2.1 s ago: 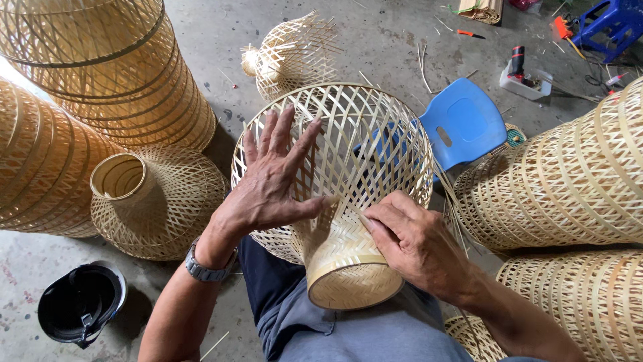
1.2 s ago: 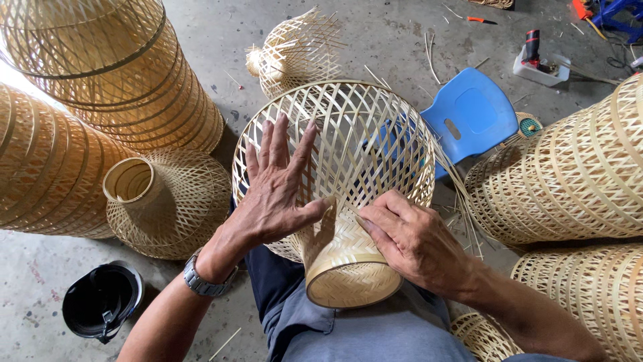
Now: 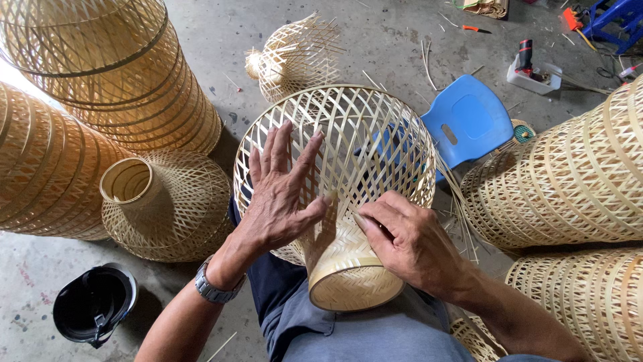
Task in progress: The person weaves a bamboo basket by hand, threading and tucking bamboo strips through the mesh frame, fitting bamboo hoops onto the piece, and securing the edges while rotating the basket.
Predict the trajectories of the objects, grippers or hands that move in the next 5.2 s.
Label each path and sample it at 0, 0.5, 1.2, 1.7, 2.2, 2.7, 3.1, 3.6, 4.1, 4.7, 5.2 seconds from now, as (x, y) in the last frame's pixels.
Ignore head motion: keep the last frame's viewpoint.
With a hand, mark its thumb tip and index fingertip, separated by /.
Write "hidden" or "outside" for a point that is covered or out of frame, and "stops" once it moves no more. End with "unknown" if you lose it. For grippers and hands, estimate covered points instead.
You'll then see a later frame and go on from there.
long thin bamboo strip: (357, 214) (354, 213) (443, 301) (441, 301) (420, 285) (416, 284) (400, 264) (406, 267) (403, 261) (410, 271) (412, 275)
left hand: (329, 202)/(317, 137) (327, 201)/(319, 140) (328, 206)/(319, 139) (329, 208)/(318, 140) (327, 210)/(318, 140) (327, 207)/(318, 144) (331, 205)/(320, 144) (331, 206)/(320, 145) (339, 197)/(319, 144) (339, 208)/(320, 147) (340, 211)/(318, 149)
right hand: (363, 225)/(359, 211) (357, 220)/(357, 212) (356, 230)/(335, 199) (359, 232)/(339, 194) (356, 227)/(337, 193) (360, 230)/(349, 200) (368, 240)/(381, 231) (374, 239)/(383, 248) (380, 235)/(380, 243) (372, 233)/(377, 244) (374, 239)/(382, 247)

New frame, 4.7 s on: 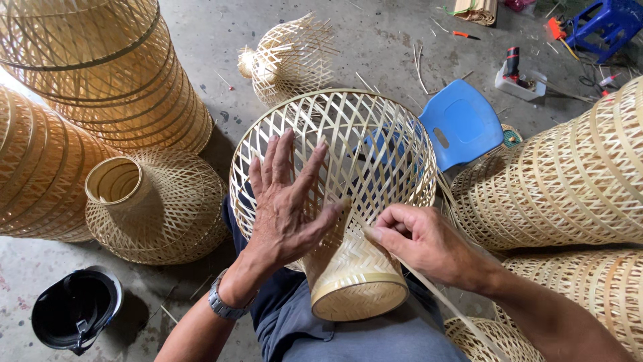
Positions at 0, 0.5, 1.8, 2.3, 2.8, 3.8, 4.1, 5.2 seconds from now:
left hand: (340, 207)/(322, 146) (342, 210)/(321, 147) (328, 215)/(321, 150) (325, 215)/(319, 149) (312, 199)/(318, 148) (311, 185)/(306, 144) (310, 184)/(303, 142) (314, 195)/(306, 143)
right hand: (373, 232)/(377, 243) (375, 238)/(382, 246) (374, 246)/(383, 257) (369, 242)/(379, 255) (367, 239)/(377, 253) (369, 238)/(385, 243) (364, 233)/(381, 238) (357, 224)/(374, 229)

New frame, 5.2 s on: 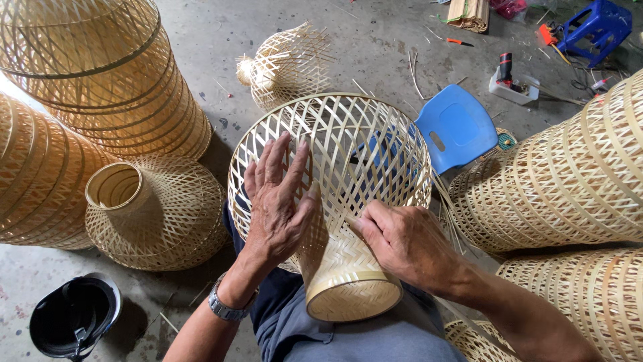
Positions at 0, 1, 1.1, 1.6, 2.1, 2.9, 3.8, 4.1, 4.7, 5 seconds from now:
long thin bamboo strip: (408, 276) (399, 271) (397, 270) (393, 269) (393, 267) (396, 269) (399, 275) (399, 275) (402, 277) (402, 280)
left hand: (313, 196)/(305, 145) (316, 205)/(293, 159) (318, 201)/(296, 171) (314, 208)/(299, 181) stops
right hand: (356, 224)/(373, 228) (345, 220)/(326, 191) (343, 221)/(326, 190) (347, 222)/(323, 191) (342, 215)/(323, 189) (347, 226)/(325, 193) (366, 231)/(363, 214) (367, 256)/(383, 248) (372, 245)/(373, 251) (366, 244)/(370, 248)

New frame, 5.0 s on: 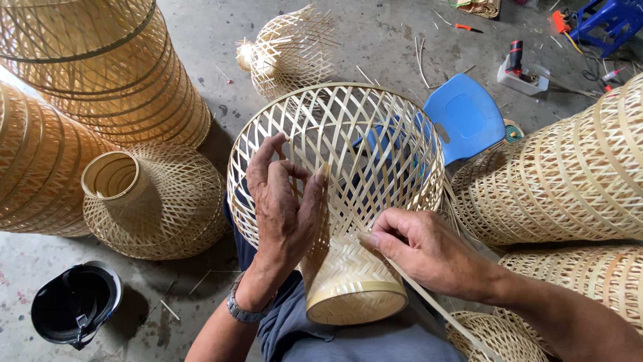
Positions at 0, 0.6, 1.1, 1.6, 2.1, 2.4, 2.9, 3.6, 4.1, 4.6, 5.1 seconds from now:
long thin bamboo strip: (406, 277) (400, 277) (398, 277) (398, 277) (398, 275) (396, 273) (399, 271) (401, 271) (401, 278) (402, 272) (395, 269)
left hand: (318, 179)/(301, 174) (326, 182)/(298, 171) (337, 210)/(301, 170) (297, 169)/(274, 121) (325, 182)/(306, 108) (324, 180)/(305, 111) (308, 157)/(306, 113) (298, 150)/(297, 108) (297, 148)/(297, 106) (311, 161)/(294, 104) (287, 144)/(294, 107)
right hand: (369, 239)/(373, 243) (366, 240)/(368, 247) (366, 239)/(367, 246) (368, 244)/(371, 250) (368, 239)/(370, 249) (363, 233)/(368, 243) (369, 245)/(370, 242) (368, 245)/(372, 240) (371, 252)/(383, 250) (367, 243)/(372, 253) (367, 244)/(381, 243)

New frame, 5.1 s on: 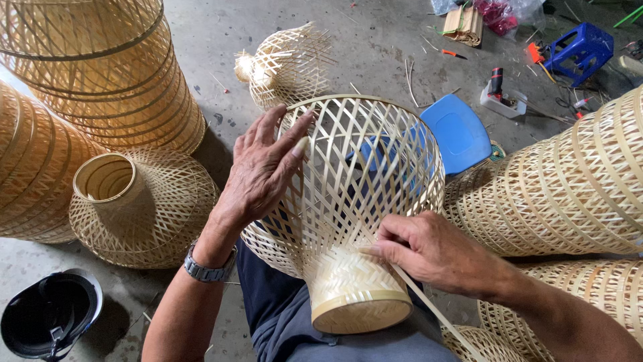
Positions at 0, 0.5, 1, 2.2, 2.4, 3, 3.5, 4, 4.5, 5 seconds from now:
long thin bamboo strip: (402, 274) (388, 259) (384, 255) (385, 257) (385, 257) (385, 258) (384, 257) (396, 268) (403, 276) (400, 272)
left hand: (302, 150)/(307, 115) (312, 161)/(299, 110) (309, 154)/(297, 108) (307, 159)/(296, 112) (304, 161)/(300, 121) (306, 162)/(297, 112) (307, 159)/(294, 112) (318, 168)/(295, 108) (319, 169)/(294, 109) (321, 180)/(294, 109)
right hand: (374, 249)/(387, 249) (352, 189)/(345, 176) (330, 172)/(334, 160) (312, 179)/(282, 182) (305, 166)/(316, 166) (314, 187)/(308, 172) (312, 182)/(325, 169) (384, 276)/(402, 268) (385, 258)/(382, 257) (372, 245)/(377, 254)

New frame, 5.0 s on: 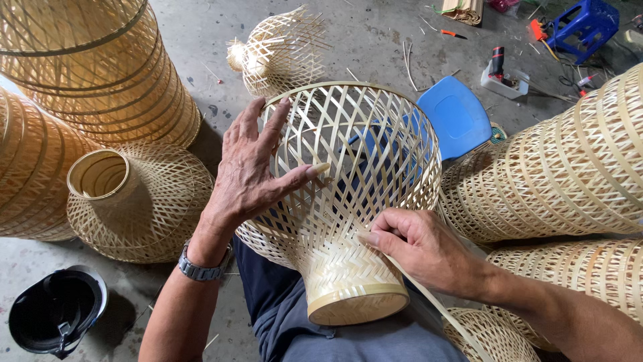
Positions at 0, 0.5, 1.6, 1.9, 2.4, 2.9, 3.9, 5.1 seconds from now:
long thin bamboo strip: (396, 264) (389, 259) (384, 256) stops
left hand: (314, 173)/(284, 101) (287, 145)/(284, 103) stops
right hand: (367, 238)/(373, 247) (367, 219)/(373, 225) (349, 228)/(353, 224) (331, 178)/(314, 157) (316, 191)/(310, 171) (310, 178)/(313, 164) (312, 195)/(327, 170) (295, 166)/(307, 155)

